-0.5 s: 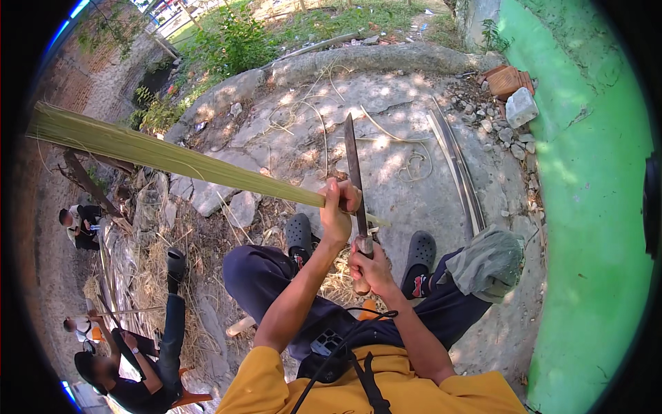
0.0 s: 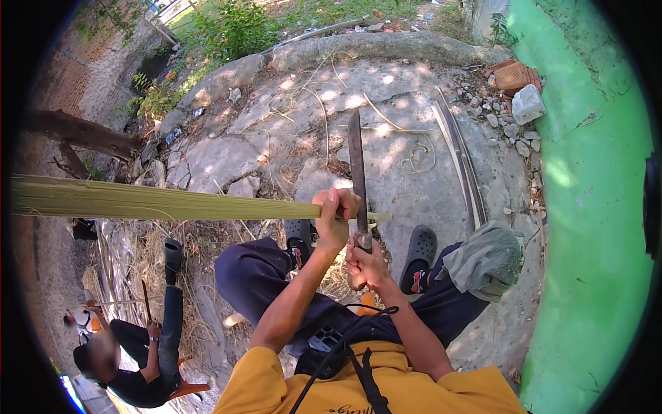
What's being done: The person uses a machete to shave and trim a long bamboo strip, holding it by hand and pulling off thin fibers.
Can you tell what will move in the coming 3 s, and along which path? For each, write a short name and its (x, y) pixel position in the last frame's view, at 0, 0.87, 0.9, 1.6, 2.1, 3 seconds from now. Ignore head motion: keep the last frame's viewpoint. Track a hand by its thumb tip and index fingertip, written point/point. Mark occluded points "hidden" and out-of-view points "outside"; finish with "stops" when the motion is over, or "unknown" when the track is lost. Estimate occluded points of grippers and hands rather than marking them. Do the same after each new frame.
long green bamboo strip: (191, 205) (213, 202) (213, 200) (209, 208) (236, 196) (213, 211)
machete with wooden handle: (360, 197) (354, 199) (353, 199) (351, 206) (344, 201) (365, 221)
left hand: (326, 186)/(341, 215) (311, 184)/(323, 208) (312, 184)/(323, 208) (313, 190)/(324, 213) (317, 183)/(326, 206) (279, 184)/(296, 206)
right hand: (350, 251)/(353, 247) (346, 250)/(350, 248) (347, 250)/(350, 249) (346, 252)/(348, 249) (340, 257)/(344, 252) (362, 263)/(367, 262)

